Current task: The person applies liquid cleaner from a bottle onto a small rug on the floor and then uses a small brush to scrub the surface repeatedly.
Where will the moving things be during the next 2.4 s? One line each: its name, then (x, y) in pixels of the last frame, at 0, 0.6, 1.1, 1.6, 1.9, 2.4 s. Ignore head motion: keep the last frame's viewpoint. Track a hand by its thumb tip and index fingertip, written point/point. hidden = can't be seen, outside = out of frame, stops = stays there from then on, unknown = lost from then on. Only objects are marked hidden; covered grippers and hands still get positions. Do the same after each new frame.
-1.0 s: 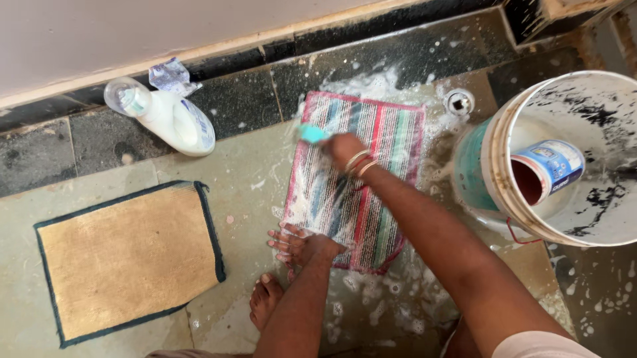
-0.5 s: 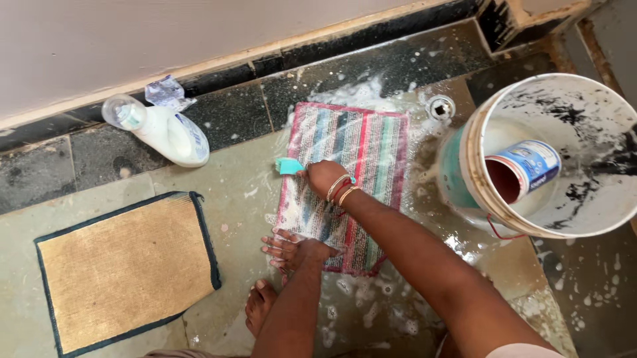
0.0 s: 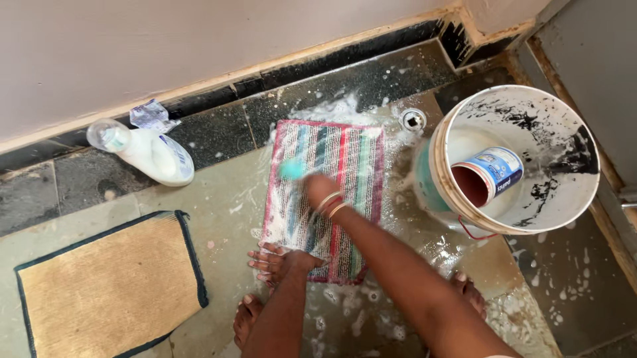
small turquoise scrub brush: (294, 170) (285, 187) (350, 140) (379, 136) (277, 222) (325, 181)
right hand: (310, 182)/(309, 183) (306, 192)/(307, 193) (356, 157)/(358, 163) (377, 154)/(380, 161) (305, 222)/(301, 222) (339, 196)/(341, 201)

